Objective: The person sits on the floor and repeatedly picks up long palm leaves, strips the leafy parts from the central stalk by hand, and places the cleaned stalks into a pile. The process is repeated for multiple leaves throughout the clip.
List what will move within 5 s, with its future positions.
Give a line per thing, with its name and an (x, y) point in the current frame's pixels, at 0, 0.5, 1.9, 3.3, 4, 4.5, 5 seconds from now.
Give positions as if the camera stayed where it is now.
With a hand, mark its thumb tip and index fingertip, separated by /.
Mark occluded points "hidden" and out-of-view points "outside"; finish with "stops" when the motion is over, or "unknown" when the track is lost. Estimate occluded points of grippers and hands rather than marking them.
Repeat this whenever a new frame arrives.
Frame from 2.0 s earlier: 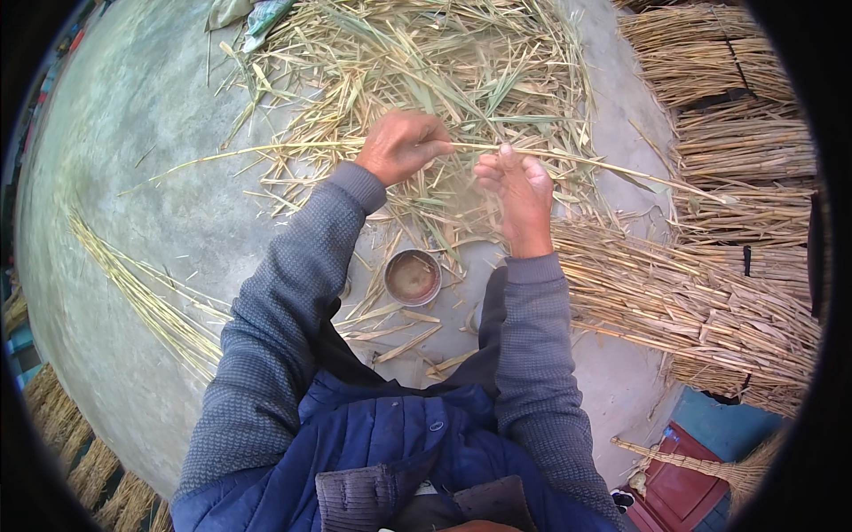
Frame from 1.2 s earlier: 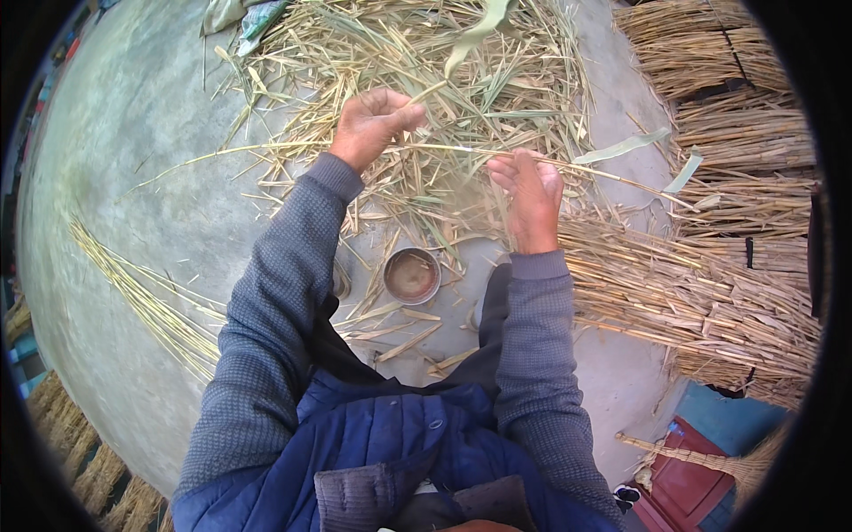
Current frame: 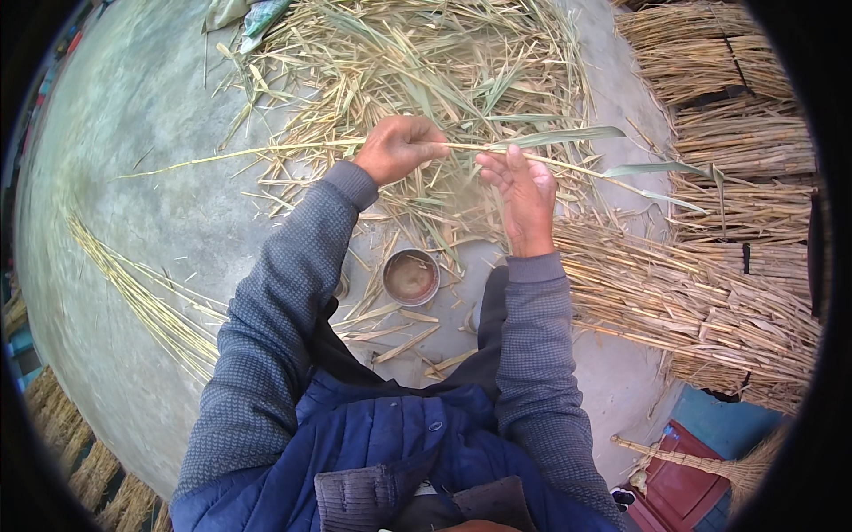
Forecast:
long reed stalk with green leaves: (426, 144) (413, 151) (398, 134) (380, 143) (374, 136) (368, 141) (349, 133)
left hand: (444, 154)/(437, 150) (367, 104)/(356, 99) (421, 111)/(416, 107) (459, 141)/(451, 137) (447, 144)/(433, 138) (469, 155)/(461, 147) (348, 59)/(347, 62)

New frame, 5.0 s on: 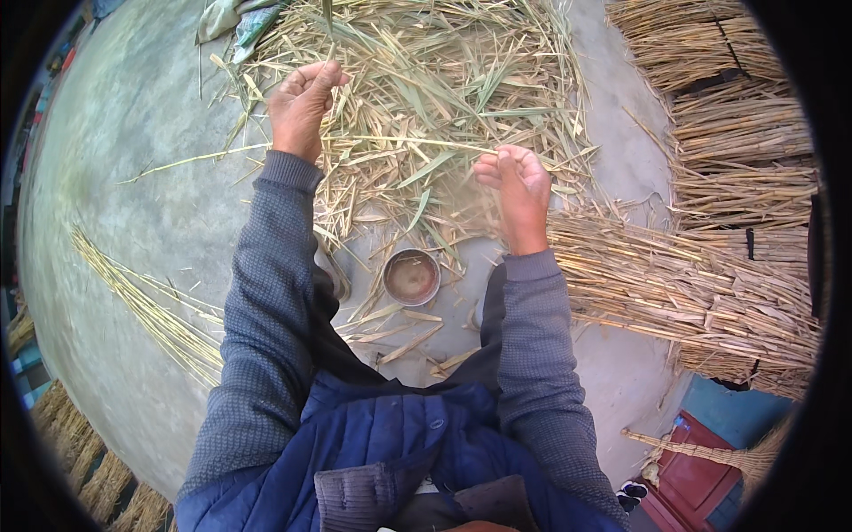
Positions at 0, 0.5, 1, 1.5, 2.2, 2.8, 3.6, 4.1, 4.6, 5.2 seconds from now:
long reed stalk with green leaves: (339, 137) (319, 153) (314, 160) (307, 156) (274, 182) (232, 211) (265, 218) (172, 285) (157, 344) hidden
left hand: (332, 66)/(333, 68) (423, 154)/(418, 151) (426, 161)/(408, 153) (432, 150)/(423, 145) (434, 172)/(424, 166) (344, 187)/(335, 182) (354, 198)/(344, 191) (229, 276)/(226, 275) (218, 383)/(218, 385) (356, 218)/(354, 205)
right hand: (504, 150)/(498, 149) (510, 145)/(504, 142) (487, 145)/(481, 140) (497, 142)/(490, 138) (511, 144)/(506, 152) (412, 201)/(407, 173) (445, 195)/(445, 188) (505, 143)/(507, 138) (523, 138)/(523, 135) (598, 196)/(605, 192)

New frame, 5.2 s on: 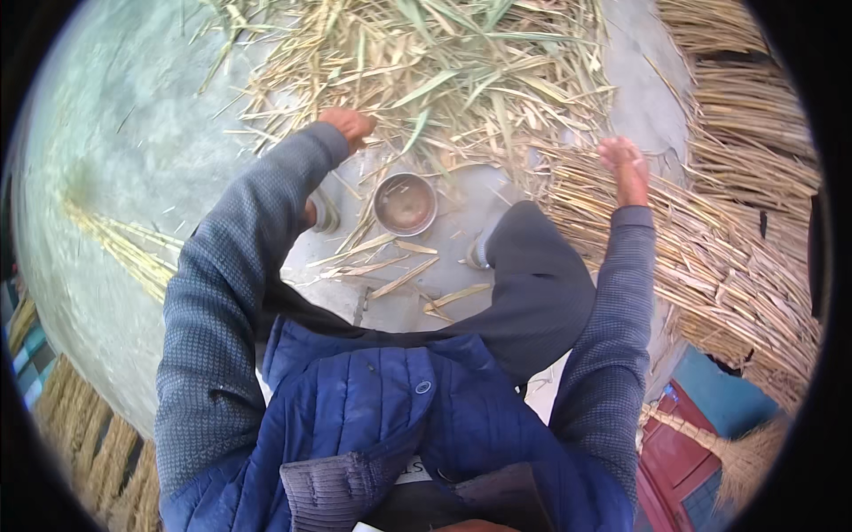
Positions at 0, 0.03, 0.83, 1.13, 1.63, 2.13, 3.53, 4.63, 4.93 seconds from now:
long dry tan reed stalk: hidden hidden hidden (673, 200) (677, 199) (672, 124) (557, 76) (588, 87) (602, 93)
left hand: (343, 139)/(341, 125) (364, 157)/(363, 143) (419, 213)/(417, 211) (423, 191)/(426, 187) (401, 163)/(400, 158) (441, 97)/(433, 66) (353, 45)/(351, 44) (326, 28)/(304, 32) (412, 70)/(402, 54)
right hand: (619, 134)/(625, 132) (607, 146)/(611, 143) (646, 174)/(641, 177) (649, 180)/(648, 188) (648, 174)/(644, 176) (626, 99)/(620, 94) (524, 49)/(521, 66) (496, 56)/(494, 65) (453, 52)/(450, 59)

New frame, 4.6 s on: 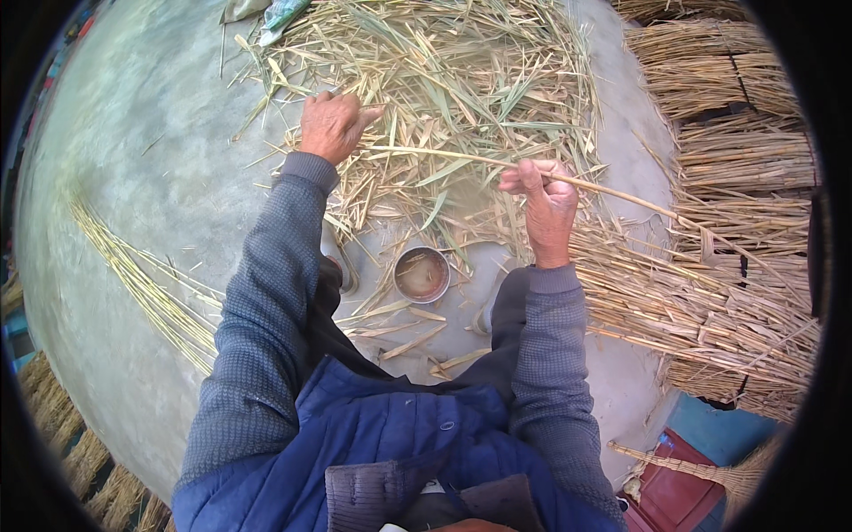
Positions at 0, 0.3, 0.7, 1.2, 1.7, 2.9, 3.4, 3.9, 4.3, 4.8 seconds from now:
long dry tan reed stalk: (586, 185) (595, 187) (556, 164) (542, 159) (526, 158) (522, 159) (510, 151) (501, 155) (517, 161) (508, 156)
left hand: (386, 114)/(365, 113) (457, 165)/(449, 150) (368, 149)/(364, 136) (451, 149)/(448, 141) (368, 98)/(351, 95) (386, 106)/(385, 109) (395, 130)/(388, 134) (381, 111)/(375, 113) (452, 157)/(442, 143) (468, 163)/(466, 141)
right hand: (523, 162)/(519, 167) (491, 154)/(486, 158) (540, 165)/(537, 150) (521, 151)/(518, 147) (529, 158)/(526, 156) (537, 160)/(532, 156) (533, 159)/(530, 153) (534, 162)/(531, 155) (489, 154)/(484, 151) (512, 155)/(505, 154)

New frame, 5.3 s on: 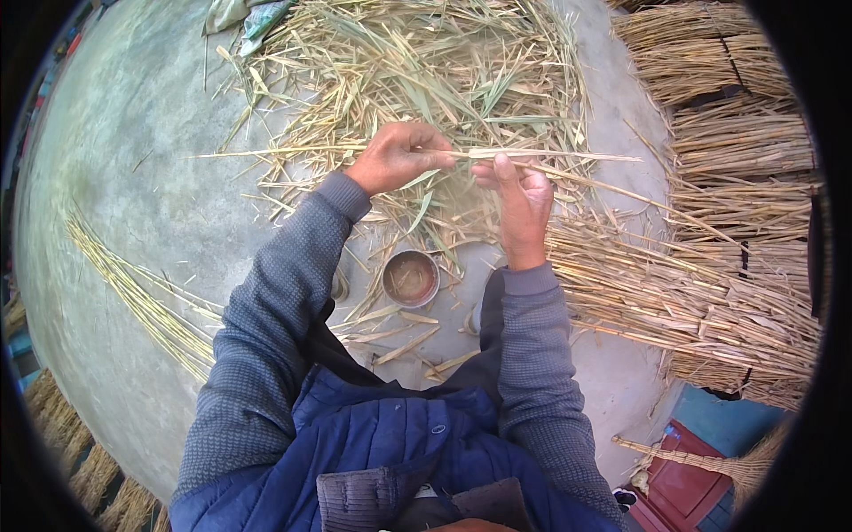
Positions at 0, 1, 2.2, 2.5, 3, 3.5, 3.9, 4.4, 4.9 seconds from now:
long dry tan reed stalk: (486, 157) (477, 149) (483, 151) (480, 151) (480, 150) (480, 146) (514, 159) (499, 157) (495, 161)
left hand: (447, 165)/(444, 156) (409, 154)/(404, 151) (354, 125)/(351, 125) (380, 125)/(374, 118) (388, 115)/(382, 111) (401, 129)/(398, 131) (439, 151)/(431, 130) (432, 165)/(425, 153) (459, 155)/(455, 152)
right hand: (505, 156)/(495, 157) (529, 150)/(520, 151) (531, 151)/(523, 153) (532, 152)/(525, 154) (536, 152)/(529, 152) (538, 152)/(530, 152) (507, 149)/(501, 149) (527, 152)/(518, 154) (502, 154)/(494, 152)

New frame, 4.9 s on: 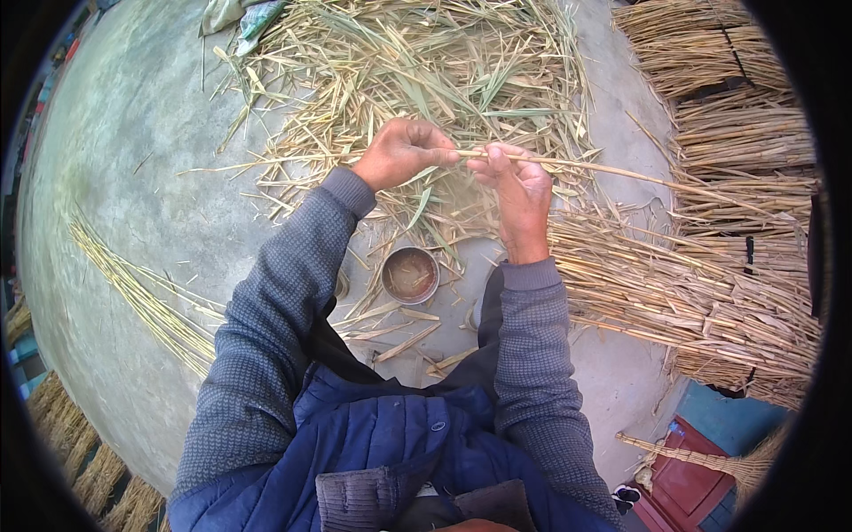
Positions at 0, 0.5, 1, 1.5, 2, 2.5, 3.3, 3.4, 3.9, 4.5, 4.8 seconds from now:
long dry tan reed stalk: (490, 156) (485, 151) (478, 152) (486, 139) (484, 142) (478, 144) (484, 147) (480, 145) (465, 136) (470, 140) (458, 142)
left hand: (453, 150)/(448, 147) (418, 154)/(415, 152) (364, 109)/(353, 104) (412, 144)/(400, 138) (460, 150)/(453, 139) (360, 78)/(349, 69) (370, 89)/(365, 90) (367, 93)/(361, 90) (386, 108)/(381, 109) (373, 103)/(366, 104) (415, 148)/(403, 138)
right hand: (496, 148)/(488, 146) (521, 147)/(516, 144) (518, 144)/(512, 145) (504, 136)/(497, 134) (506, 138)/(498, 138) (515, 140)/(506, 143) (530, 141)/(520, 144) (532, 142)/(523, 146) (522, 138)/(518, 138) (500, 141)/(501, 135) (495, 137)/(492, 136)

